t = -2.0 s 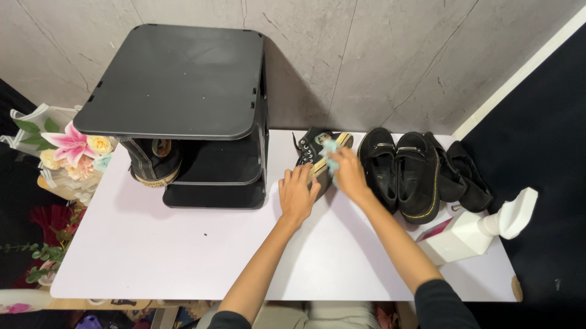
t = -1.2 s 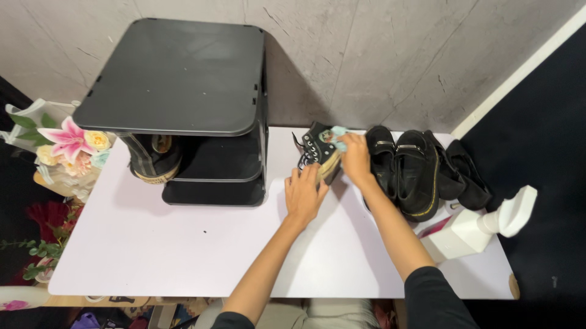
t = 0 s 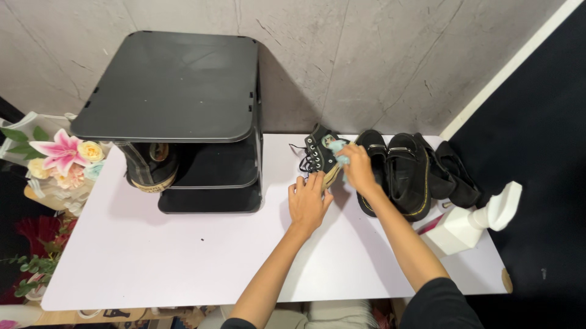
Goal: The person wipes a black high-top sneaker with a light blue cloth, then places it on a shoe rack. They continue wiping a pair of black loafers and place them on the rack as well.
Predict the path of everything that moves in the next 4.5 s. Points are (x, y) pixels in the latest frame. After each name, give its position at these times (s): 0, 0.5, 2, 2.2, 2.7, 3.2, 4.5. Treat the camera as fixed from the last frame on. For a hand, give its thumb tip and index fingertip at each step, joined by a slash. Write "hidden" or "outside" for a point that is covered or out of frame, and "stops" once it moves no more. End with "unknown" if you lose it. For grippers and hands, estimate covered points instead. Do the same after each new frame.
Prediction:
black high-top sneaker: (322, 157) (323, 158) (312, 164) (310, 162) (311, 167) (323, 160) (337, 172)
light blue cloth: (340, 152) (344, 138) (332, 161) (320, 177) (325, 171) (345, 177) (346, 187)
left hand: (328, 192)/(322, 173) (321, 187)/(316, 173) (304, 184)/(298, 172) (299, 183)/(298, 172) (299, 192)/(305, 175) (330, 200)/(330, 179) (345, 226)/(349, 193)
right hand: (346, 165)/(338, 155) (348, 149)/(342, 139) (334, 157)/(335, 147) (321, 186)/(319, 171) (327, 182)/(321, 163) (347, 181)/(341, 166) (352, 202)/(343, 187)

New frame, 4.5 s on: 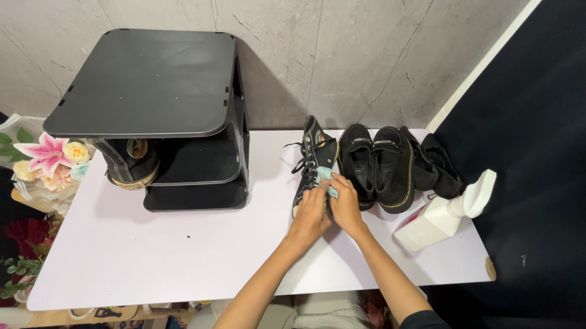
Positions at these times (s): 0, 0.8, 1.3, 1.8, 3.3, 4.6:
black high-top sneaker: (315, 164) (315, 179) (316, 186) (319, 186) (319, 183) (308, 162)
light blue cloth: (327, 180) (313, 200) (316, 143) (314, 141) (334, 229) (345, 191)
left hand: (324, 218)/(327, 185) (299, 150)/(307, 156) (298, 153)/(310, 158) (297, 153)/(309, 157) (309, 152)/(324, 137) (297, 144)/(290, 150)
right hand: (333, 195)/(324, 180) (320, 216)/(319, 188) (320, 147)/(315, 126) (317, 145)/(314, 125) (337, 234)/(328, 209) (349, 195)/(349, 169)

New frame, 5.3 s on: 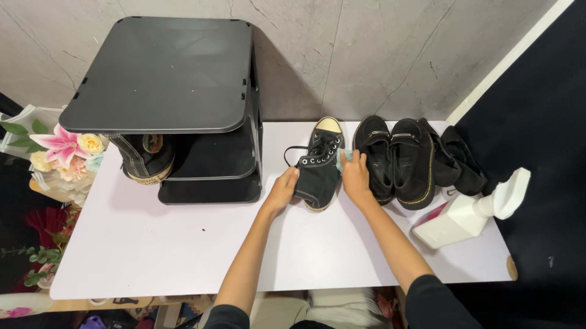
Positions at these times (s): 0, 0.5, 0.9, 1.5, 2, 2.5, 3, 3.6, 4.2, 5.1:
black high-top sneaker: (320, 166) (320, 164) (319, 165) (320, 156) (323, 158) (323, 165) (316, 163) (309, 177) stops
light blue cloth: (343, 160) (335, 159) (334, 164) (311, 176) (332, 198) (346, 191) (320, 203) (334, 155) (343, 141) (350, 131)
left hand: (295, 171)/(301, 179) (296, 172)/(303, 179) (295, 171)/(300, 180) (294, 170)/(299, 179) (329, 166)/(321, 162) (334, 162)/(325, 157) (325, 170)/(316, 167) (302, 201)/(304, 195) stops
right hand: (344, 169)/(339, 154) (341, 168)/(330, 153) (334, 166)/(328, 157) (321, 191)/(306, 175) (339, 204)/(328, 185) (342, 211)/(332, 185) (332, 214)/(317, 198) (341, 171)/(328, 147) (342, 151)/(329, 137) (342, 140)/(337, 125)

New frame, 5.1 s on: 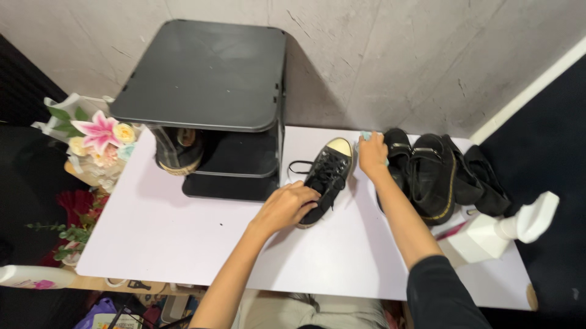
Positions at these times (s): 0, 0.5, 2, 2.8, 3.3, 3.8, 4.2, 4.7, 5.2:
black high-top sneaker: (327, 179) (323, 186) (302, 214) (239, 187) (243, 174) (241, 161) stops
light blue cloth: (367, 142) (363, 166) stops
left hand: (315, 207)/(318, 197) (309, 236)/(296, 179) (303, 301)/(269, 239) (243, 242)/(212, 200) (241, 221)/(221, 183) (235, 193)/(221, 172) (230, 179)/(219, 167) (276, 188)/(269, 175) (360, 174)/(357, 159)
right hand: (358, 150)/(354, 135) (340, 208)/(355, 184) (288, 301)/(320, 238) (236, 243)/(262, 191) (243, 226)/(273, 183) (243, 197)/(269, 163) (238, 180)/(261, 150) (285, 186)/(299, 163) (385, 190)/(396, 179)

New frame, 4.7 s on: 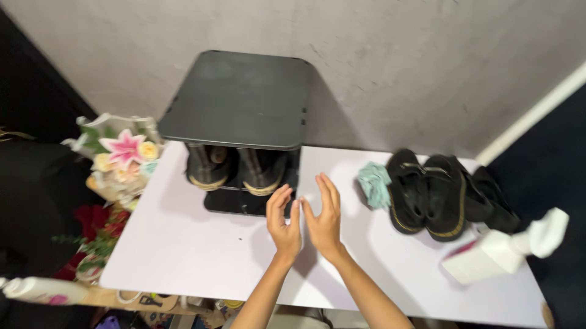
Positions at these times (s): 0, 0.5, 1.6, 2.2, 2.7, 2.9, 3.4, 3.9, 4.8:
light blue cloth: (375, 185) (378, 186) (369, 164) (398, 194) (411, 201) (410, 197) (402, 191) (412, 191) (397, 189)
black loafer with yellow stitching: (407, 191) (411, 187) (368, 198) (368, 198) (368, 198) (368, 198) (368, 198) (362, 193) (368, 179)
left hand: (296, 202)/(290, 189) (374, 191)/(371, 175) (368, 169)/(367, 161) (390, 199)/(398, 183) (380, 192)/(395, 196) (405, 207)/(412, 179) (396, 189)/(389, 180) (377, 195)/(369, 184) (370, 174)/(371, 174)
right hand: (304, 200)/(318, 178) (398, 206)/(409, 195) (392, 177)/(399, 172) (401, 192)/(409, 174) (417, 208)/(423, 191) (415, 206)/(419, 190) (418, 195)/(415, 181) (407, 189)/(420, 182) (398, 188)/(403, 185)

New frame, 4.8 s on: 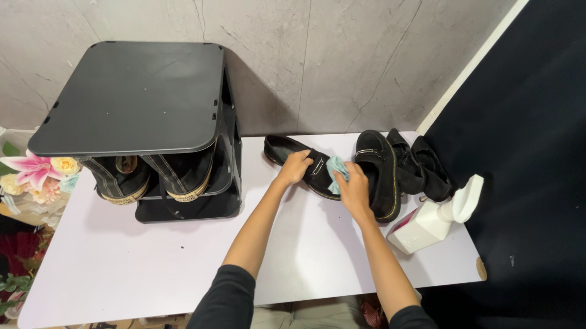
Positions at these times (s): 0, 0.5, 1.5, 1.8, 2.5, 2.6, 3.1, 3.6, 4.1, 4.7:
light blue cloth: (337, 172) (313, 160) (309, 165) (310, 175) (310, 163) (311, 158) (310, 164) (310, 179) (310, 203) (328, 171)
black loafer with yellow stitching: (305, 166) (293, 159) (291, 163) (294, 163) (296, 166) (297, 165) (296, 166) (295, 167) (296, 168) (292, 180)
left hand: (311, 159)/(312, 158) (298, 157)/(299, 156) (298, 164)/(297, 168) (297, 164)/(298, 167) (301, 162)/(299, 176) (300, 163)/(302, 174) (300, 165)/(302, 177) (299, 166)/(302, 177) (299, 165)/(303, 176) (295, 187)/(295, 189)
right hand: (335, 172)/(341, 168) (312, 160)/(318, 155) (309, 169)/(316, 165) (310, 180)/(316, 173) (310, 166)/(316, 158) (312, 161)/(316, 154) (312, 167)/(315, 156) (313, 182)/(316, 167) (313, 213)/(314, 195) (327, 176)/(333, 166)

